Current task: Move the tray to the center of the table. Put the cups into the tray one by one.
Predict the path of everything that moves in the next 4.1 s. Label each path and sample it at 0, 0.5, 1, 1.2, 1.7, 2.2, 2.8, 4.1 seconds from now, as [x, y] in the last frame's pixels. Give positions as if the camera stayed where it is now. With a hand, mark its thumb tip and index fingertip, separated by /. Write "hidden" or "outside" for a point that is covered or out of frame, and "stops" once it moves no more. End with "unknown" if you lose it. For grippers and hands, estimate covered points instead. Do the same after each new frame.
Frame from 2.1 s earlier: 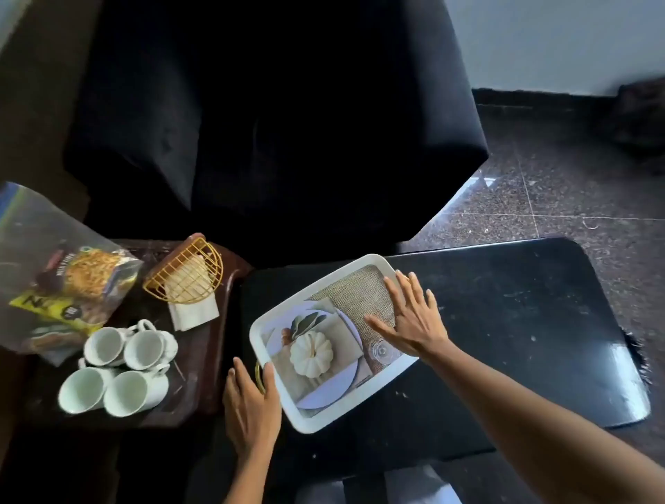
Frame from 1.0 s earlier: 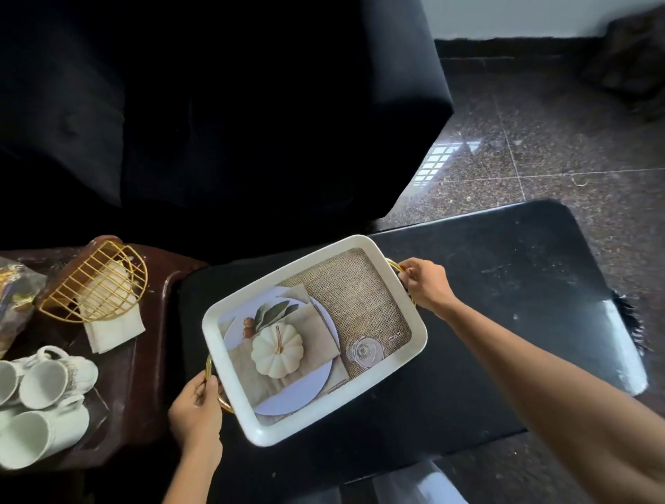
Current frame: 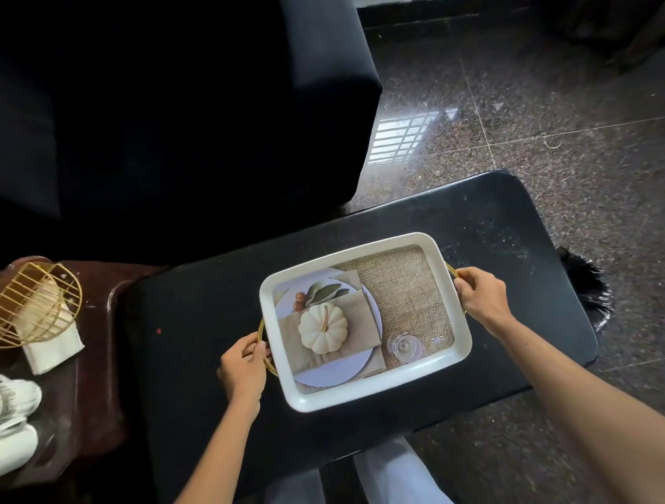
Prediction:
white serving tray with gold handles: [366, 322] [370, 320] [371, 317] [372, 315] [365, 300] stops
plain white mug: [15, 448] [15, 448] [15, 448] [15, 448] [15, 448] [15, 448] [15, 448] [41, 479]
left hand: [259, 346]/[258, 334] [265, 350]/[262, 338] [263, 349]/[260, 335] [260, 344]/[252, 333] [89, 488]/[52, 467] outside outside [26, 501]/[27, 492]
right hand: [459, 279]/[453, 279] [458, 276]/[450, 274] [457, 281]/[449, 277] [461, 278]/[455, 282] [211, 407]/[239, 339] outside [14, 448]/outside [68, 463]/[65, 461]

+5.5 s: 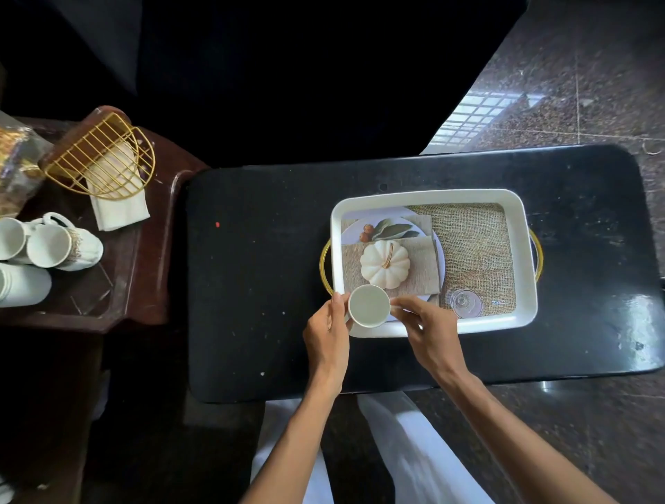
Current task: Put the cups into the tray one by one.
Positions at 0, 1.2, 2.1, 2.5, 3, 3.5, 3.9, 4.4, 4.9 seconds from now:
white patterned cup: [62, 247] [62, 247] [61, 247] [76, 251] [78, 264] [282, 288] [423, 290] [429, 302] [426, 308]
left hand: [337, 292]/[359, 295] [3, 331]/[22, 312] [33, 267]/[37, 254] [47, 271]/[46, 256] [47, 282]/[35, 263] [247, 294]/[255, 274] [398, 285]/[398, 278] [401, 274]/[406, 274] [380, 273]/[392, 270]
right hand: [393, 311]/[391, 307] [208, 301]/[203, 290] [37, 211]/[36, 208] [75, 220]/[64, 219] [96, 238]/[78, 236] [313, 279]/[302, 273] [451, 293]/[450, 288] [456, 304]/[453, 302] [450, 309]/[449, 307]

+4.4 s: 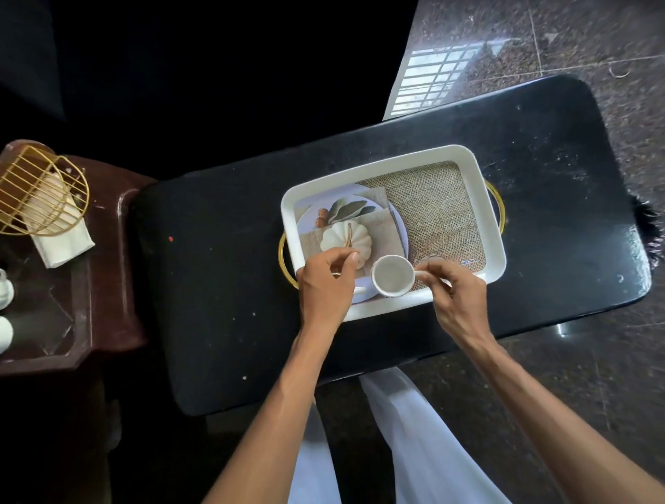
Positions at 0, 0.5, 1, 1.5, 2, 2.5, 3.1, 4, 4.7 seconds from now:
white patterned cup: [393, 275] [392, 282] [385, 287] stops
plain white mug: [5, 335] [5, 335] [5, 335] [5, 335] [5, 335] outside [58, 345] [322, 236] [321, 250]
left hand: [352, 253]/[359, 252] [330, 257]/[341, 251] [219, 281]/[235, 268] outside outside outside [15, 383]/outside [275, 232]/[295, 242] [282, 233]/[304, 241]
right hand: [418, 273]/[415, 271] [416, 279]/[414, 276] [387, 274]/[384, 258] [87, 335]/[69, 329] outside outside [16, 324]/[1, 314] [343, 227]/[339, 226] [344, 242]/[342, 238]

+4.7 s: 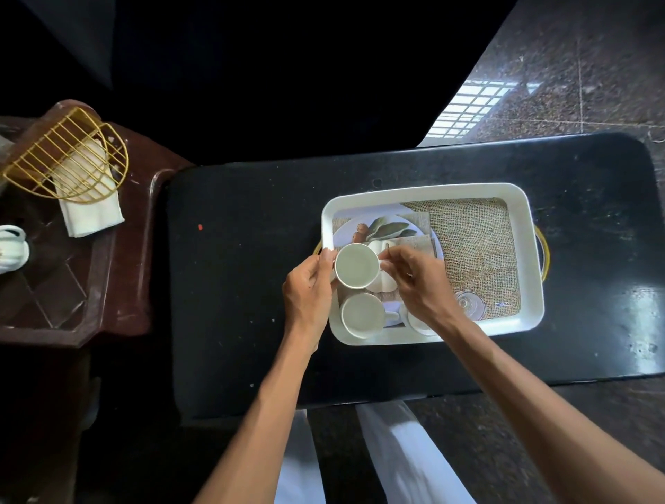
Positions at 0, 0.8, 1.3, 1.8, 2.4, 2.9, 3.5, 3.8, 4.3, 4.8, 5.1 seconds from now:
white patterned cup: [11, 250] [11, 250] [11, 250] [11, 250] [1, 247] [35, 268] [312, 268] [421, 246] [420, 261] [416, 268] [413, 267]
left hand: [332, 246]/[349, 257] [330, 254]/[346, 268] [245, 280]/[256, 265] outside outside outside [257, 279]/[277, 264] [331, 259]/[351, 248] [320, 268]/[336, 259] [308, 274]/[322, 263] [265, 277]/[281, 265]
right hand: [384, 263]/[382, 259] [384, 266]/[381, 262] [344, 245]/[336, 234] [28, 255]/[20, 246] [8, 240]/[10, 227] [50, 259]/[49, 255] [339, 274]/[335, 268] [447, 254]/[445, 248] [446, 263]/[443, 258] [440, 271]/[438, 267] [448, 276]/[442, 261]

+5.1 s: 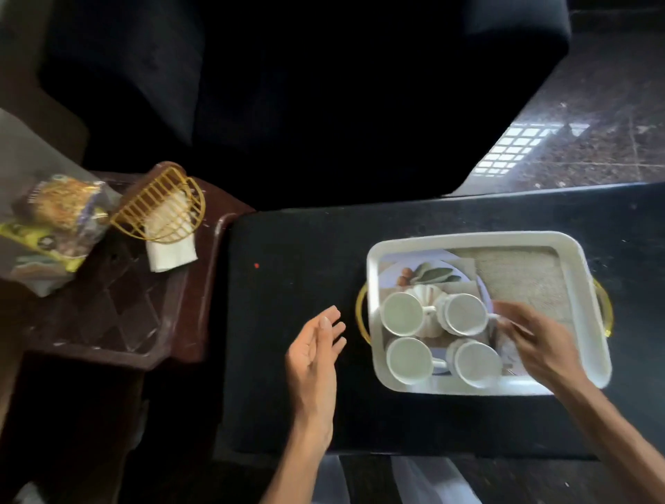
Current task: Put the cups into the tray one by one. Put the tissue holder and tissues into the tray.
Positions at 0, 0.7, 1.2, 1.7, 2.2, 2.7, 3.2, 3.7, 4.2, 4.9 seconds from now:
gold wire tissue holder with wooden base: [160, 205] [160, 205] [171, 199] [122, 190] [221, 268] [522, 323] [587, 333] [563, 330] [559, 325] [559, 325]
left hand: [322, 319]/[337, 308] [156, 240]/[123, 203] [192, 236]/[161, 175] [144, 215]/[93, 168] [221, 300]/[206, 249] [525, 345]/[502, 300] [572, 299]/[569, 295] [572, 303]/[546, 297] [550, 304]/[529, 284] [157, 279]/[143, 258]
right hand: [500, 327]/[493, 311] [217, 261]/[247, 214] [174, 249]/[201, 201] [173, 241]/[202, 207] [242, 290]/[240, 260] [553, 357]/[555, 323] [610, 356]/[604, 315] [582, 354]/[579, 315] [578, 326]/[599, 297] [198, 293]/[210, 238]

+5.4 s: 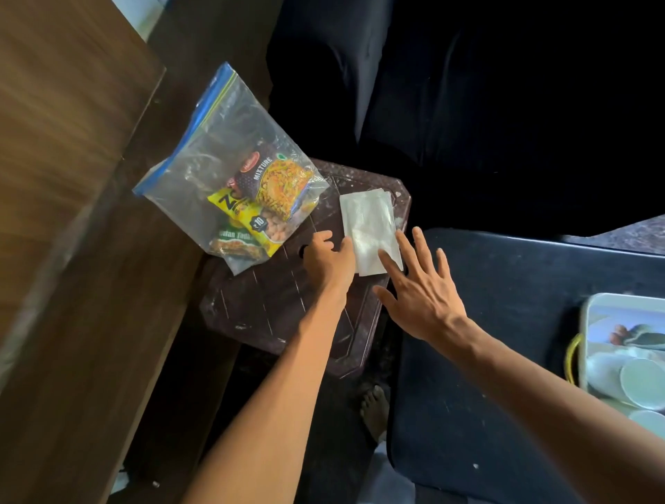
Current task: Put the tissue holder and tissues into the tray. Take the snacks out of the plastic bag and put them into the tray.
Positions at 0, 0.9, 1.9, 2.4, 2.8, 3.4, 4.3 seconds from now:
folded white tissues: [370, 231] [414, 242] outside outside outside outside hidden
left hand: [344, 236]/[330, 232] [409, 261]/[410, 267] outside outside outside outside [186, 231]/[148, 233]
right hand: [375, 284]/[383, 246] [437, 261]/[446, 251] outside outside outside outside [397, 305]/[418, 244]

